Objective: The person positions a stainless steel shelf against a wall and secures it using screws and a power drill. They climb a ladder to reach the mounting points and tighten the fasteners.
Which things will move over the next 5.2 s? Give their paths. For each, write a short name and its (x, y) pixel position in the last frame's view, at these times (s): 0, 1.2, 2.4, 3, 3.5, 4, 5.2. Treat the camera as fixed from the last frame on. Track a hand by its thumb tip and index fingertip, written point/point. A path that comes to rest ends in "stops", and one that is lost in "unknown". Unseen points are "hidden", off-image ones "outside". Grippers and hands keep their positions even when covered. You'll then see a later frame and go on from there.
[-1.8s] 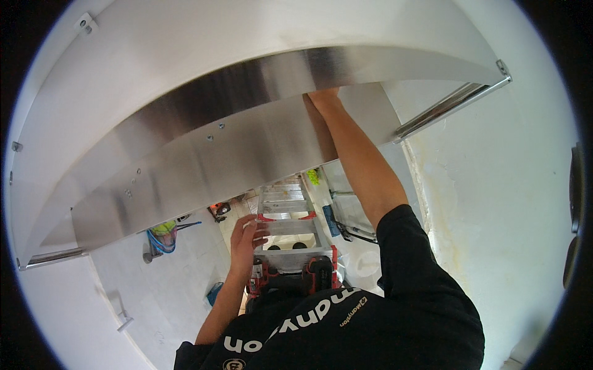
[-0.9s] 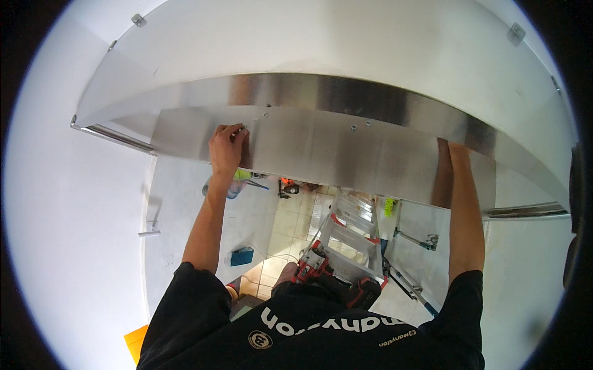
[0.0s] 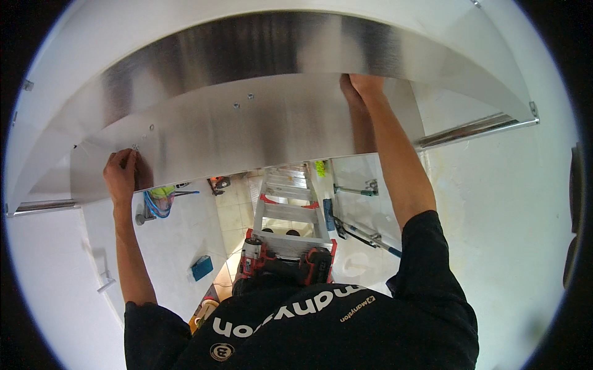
left hand: (131, 153)/(128, 151) (309, 51)/(294, 50) (331, 49)/(313, 48) (328, 53)/(309, 51) stops
right hand: (346, 58)/(354, 46) (340, 55)/(344, 54) (347, 55)/(350, 55) (347, 57)/(352, 62) (357, 52)/(358, 59) (347, 60)/(351, 60) (344, 57)/(348, 61)

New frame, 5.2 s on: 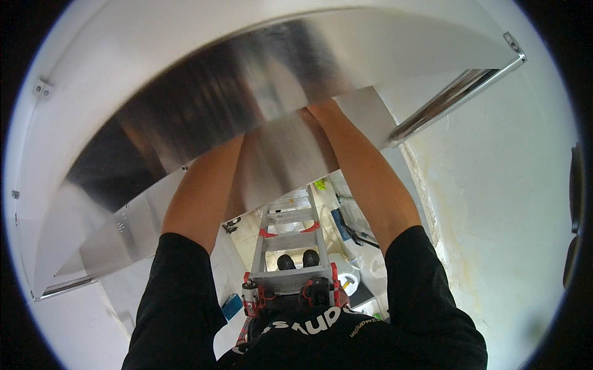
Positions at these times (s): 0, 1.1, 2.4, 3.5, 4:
left hand: (265, 76)/(250, 78) (275, 67)/(262, 69) (268, 71)/(259, 72) (268, 77)/(261, 72) (264, 82)/(256, 75)
right hand: (285, 72)/(292, 73) (295, 60)/(300, 61) (315, 133)/(326, 139) (285, 74)/(291, 71) (302, 78)/(305, 73)

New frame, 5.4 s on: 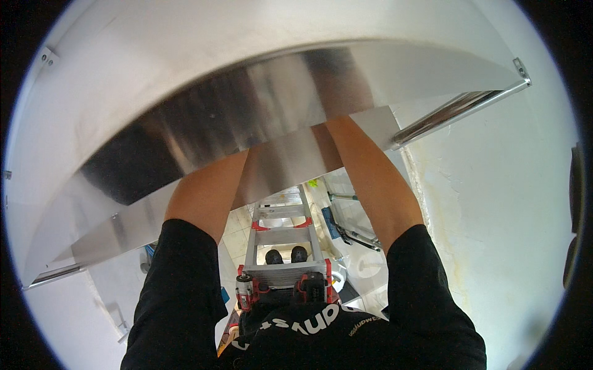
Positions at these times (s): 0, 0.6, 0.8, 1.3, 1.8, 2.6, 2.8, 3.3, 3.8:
left hand: (266, 71)/(261, 58) (264, 157)/(256, 130) (223, 252)/(213, 237) (253, 287)/(246, 275) (252, 280)/(245, 267) (249, 280)/(244, 269) (248, 282)/(245, 272) (243, 282)/(241, 273) (243, 284)/(240, 276)
right hand: (295, 79)/(296, 70) (292, 77)/(294, 67) (288, 72)/(291, 61) (297, 66)/(303, 54) (294, 65)/(300, 53) (296, 63)/(305, 50) (293, 63)/(302, 49) (323, 66)/(331, 54) (291, 64)/(300, 49)

